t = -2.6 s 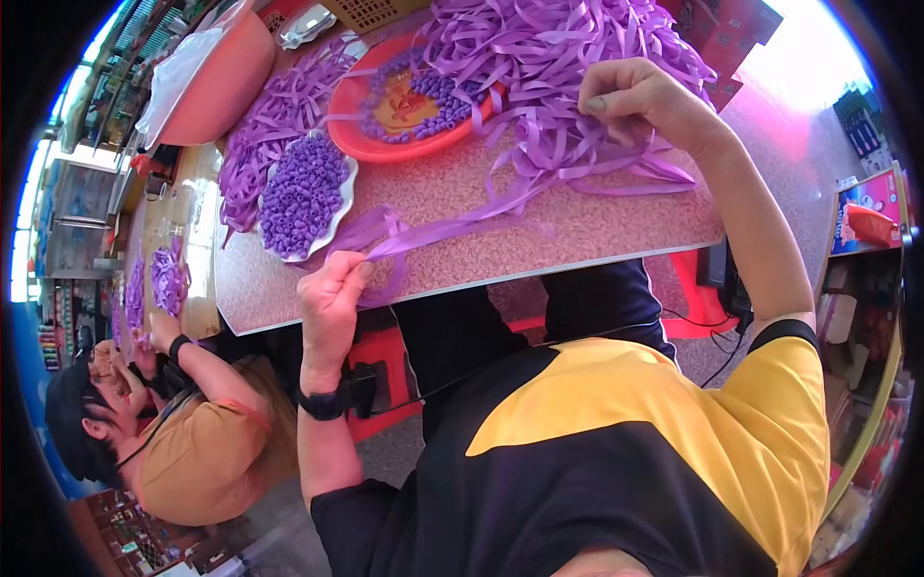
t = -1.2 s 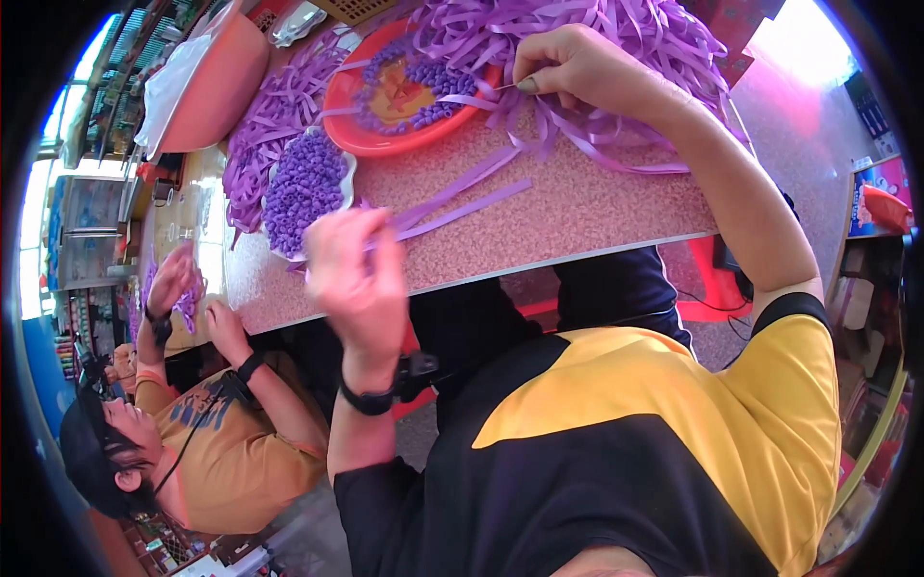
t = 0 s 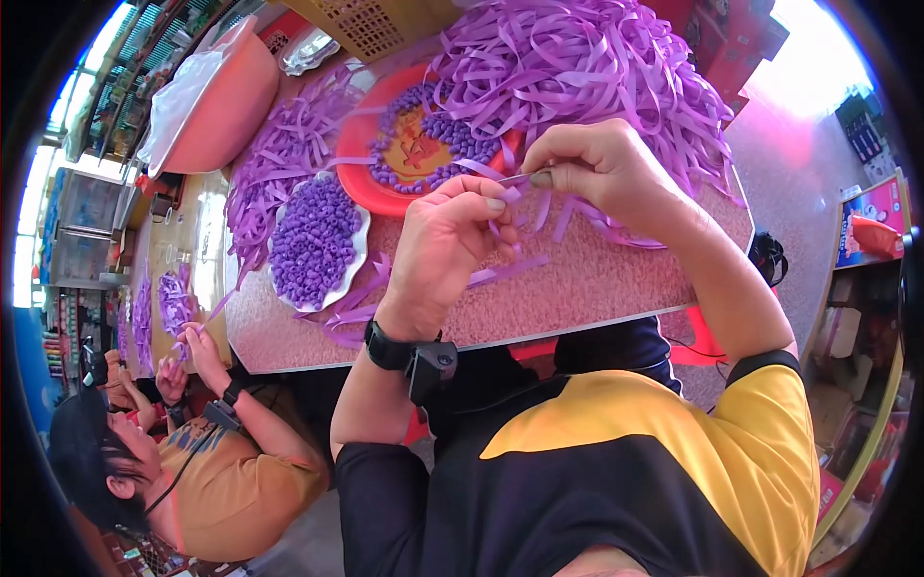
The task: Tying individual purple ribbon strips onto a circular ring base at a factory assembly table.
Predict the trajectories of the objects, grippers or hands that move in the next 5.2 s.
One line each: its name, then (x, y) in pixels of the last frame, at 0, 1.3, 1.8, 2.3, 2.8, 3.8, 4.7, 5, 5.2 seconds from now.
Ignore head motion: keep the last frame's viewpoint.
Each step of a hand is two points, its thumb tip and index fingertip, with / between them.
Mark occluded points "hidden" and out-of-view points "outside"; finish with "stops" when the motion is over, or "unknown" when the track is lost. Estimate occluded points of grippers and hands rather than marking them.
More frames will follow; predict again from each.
purple ribbon with loops and long tails: (469, 277) (491, 273) (501, 268) (503, 267) (495, 263) (412, 293) (446, 271) (439, 278) (398, 299)
thin metal needle: (517, 177) (518, 177) (516, 184) (519, 188) (511, 191) hidden (542, 175) (537, 187) (516, 226)
left hand: (490, 201)/(499, 194) (482, 192)/(494, 187) (487, 197)/(497, 193) (494, 201)/(500, 201) (485, 204)/(486, 205) (529, 206)/(517, 193) (433, 274)/(427, 274) (396, 271)/(392, 253) (455, 269)/(434, 224)
right hand: (548, 178)/(532, 169) (558, 171)/(536, 160) (550, 180)/(536, 169) (555, 180)/(542, 168) (566, 169)/(556, 156) (550, 191)/(532, 188) (569, 182)/(564, 178) (567, 178)/(548, 174) (550, 211)/(528, 209)

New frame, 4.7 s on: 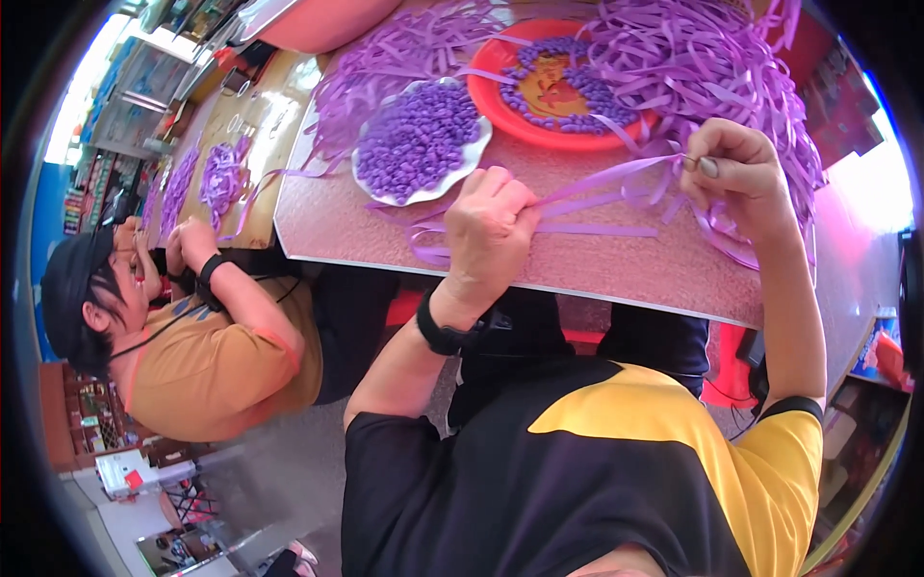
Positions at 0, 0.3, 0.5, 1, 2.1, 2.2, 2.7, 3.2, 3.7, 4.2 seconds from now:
purple ribbon with loops and long tails: (537, 216) (525, 221) (480, 226) (495, 225) (546, 221) (539, 221) (503, 229) stops
thin metal needle: (680, 156) (660, 168) (634, 193) (639, 204) (662, 178) (664, 175) (652, 140) (639, 146) (637, 153) (637, 161)
left hand: (533, 212)/(529, 208) (501, 193)/(509, 172) (571, 208)/(576, 155) (609, 198)/(610, 195) (553, 185)/(547, 149) (531, 199)/(541, 164) (656, 424)/(701, 427) outside/(756, 560) (842, 506)/(839, 493) (859, 445)/(855, 424)
right hand: (703, 170)/(696, 167) (688, 171)/(675, 160) (668, 192)/(652, 182) (670, 204)/(663, 193) (640, 193)/(638, 178) (684, 176)/(688, 166) (681, 155)/(672, 148) (672, 161)/(661, 146) (668, 163)/(659, 150) (670, 169)/(661, 157)

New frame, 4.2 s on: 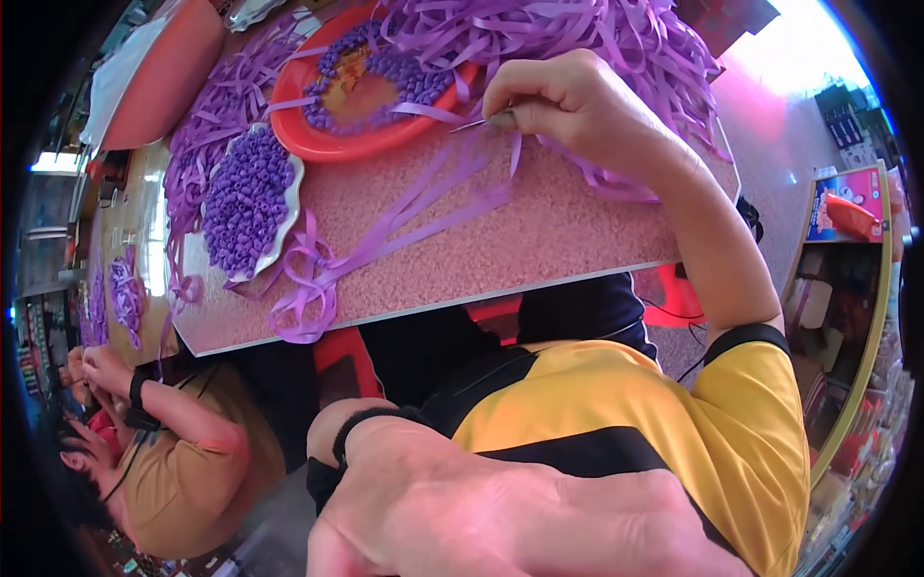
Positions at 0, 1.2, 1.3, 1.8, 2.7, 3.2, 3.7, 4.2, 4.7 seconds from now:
purple ribbon with loops and long tails: (354, 260) (354, 260) (354, 260) (354, 260) (352, 261) (335, 279) (360, 248) (422, 246) (422, 246)
thin metal needle: (469, 125) (482, 133) (491, 129) (491, 125) (467, 187) (490, 209) (469, 238) (448, 209) (414, 165)
right hand: (513, 119)/(497, 109) (526, 125)/(512, 115) (527, 125)/(516, 115) (517, 120)/(510, 110) (502, 170)/(491, 160) (528, 188)/(512, 183) (504, 226)/(492, 221) (584, 151)/(558, 130) (450, 162)/(423, 148)

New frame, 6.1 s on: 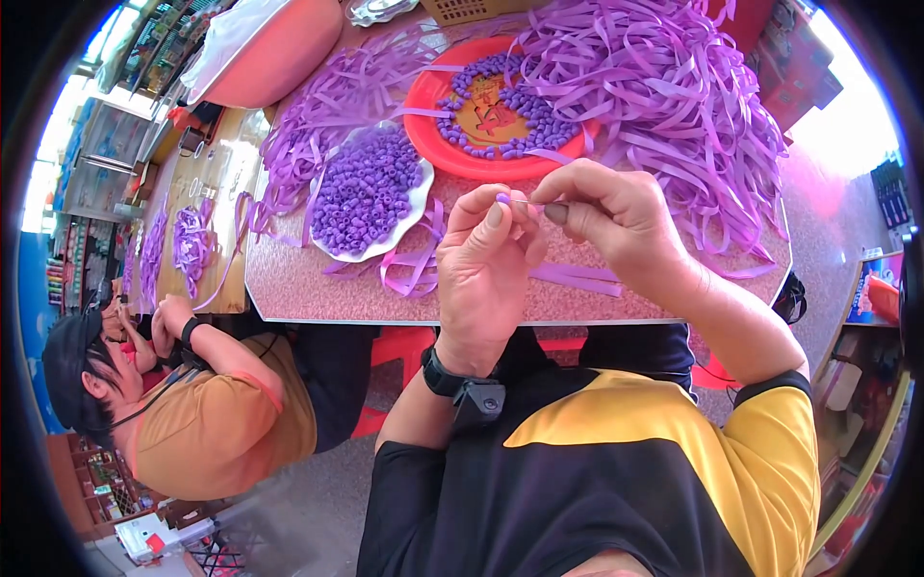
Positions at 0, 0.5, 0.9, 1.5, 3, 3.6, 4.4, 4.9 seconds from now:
purple ribbon with loops and long tails: (546, 270) (546, 270) (546, 270) (546, 270) (546, 270) (546, 270) (561, 260) (562, 230)
thin metal needle: (531, 205) (527, 206) (531, 209) (524, 218) (516, 204) (542, 182) hidden hidden
small purple bead: (502, 198) (506, 202) (515, 208) (546, 216) (538, 206) hidden hidden hidden
small purple bead: hidden hidden hidden hidden (493, 201) (523, 179) hidden hidden
left hand: (486, 210)/(495, 189) (501, 213)/(499, 193) (504, 217)/(505, 198) (525, 241)/(525, 220) (476, 208)/(496, 183) (517, 208)/(522, 186) (577, 190)/(583, 189) (580, 156)/(584, 151)
right hand: (551, 210)/(542, 199) (555, 211)/(544, 200) (555, 214)/(544, 201) (571, 217)/(546, 202) (553, 209)/(542, 197) (561, 185)/(553, 159) (636, 146)/(616, 135) (602, 151)/(598, 147)

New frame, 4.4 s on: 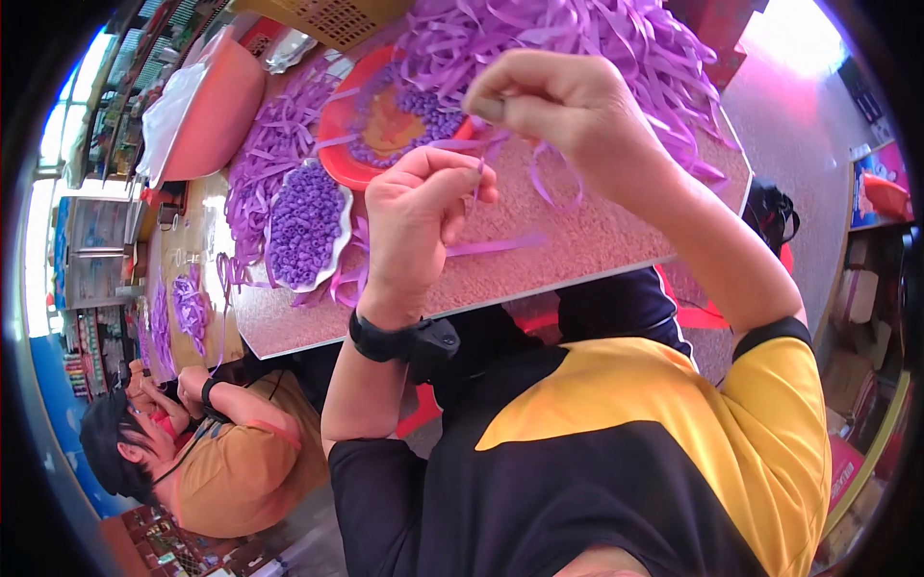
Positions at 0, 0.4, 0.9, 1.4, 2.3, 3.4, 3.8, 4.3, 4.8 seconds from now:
purple ribbon with loops and long tails: (459, 245) (454, 216) (450, 214) (448, 222) (449, 224) (450, 221) (373, 267) stops
thin metal needle: hidden hidden hidden (481, 144) (483, 145) (496, 139) (501, 137) (502, 151) hidden
left hand: (465, 172)/(473, 169) (460, 138)/(464, 131) (474, 145)/(480, 144) (471, 153)/(476, 153) (471, 159)/(478, 159) (482, 146)/(483, 144) (491, 142)/(487, 139) (500, 168)/(490, 164) (502, 176)/(488, 167)
right hand: (499, 109)/(476, 106) (482, 124)/(480, 122) (490, 137)/(488, 134) (512, 134)/(494, 125) (517, 136)/(495, 125) (522, 137)/(508, 128) (531, 124)/(516, 117) (537, 142)/(524, 134) (540, 150)/(520, 141)

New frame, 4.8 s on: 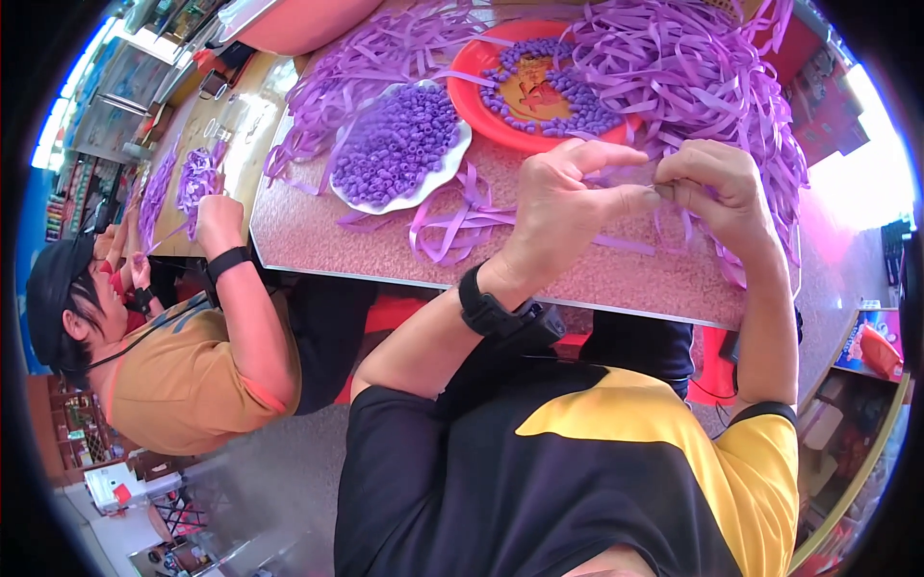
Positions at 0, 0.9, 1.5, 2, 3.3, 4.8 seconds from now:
purple ribbon with loops and long tails: (491, 216) (555, 217) (489, 216) (492, 214) (477, 220) (477, 220)
thin metal needle: hidden hidden (676, 143) (667, 141) (611, 154) (609, 158)
left hand: (649, 197)/(635, 181) (550, 204)/(542, 196) (432, 161)/(433, 148) (435, 156)/(437, 147) (563, 139)/(578, 137) (417, 213)/(407, 196)
right hand: (679, 191)/(671, 175) (697, 202)/(687, 190) (695, 154)/(687, 143) (689, 162)/(683, 149) (631, 172)/(608, 149) (637, 186)/(620, 160)

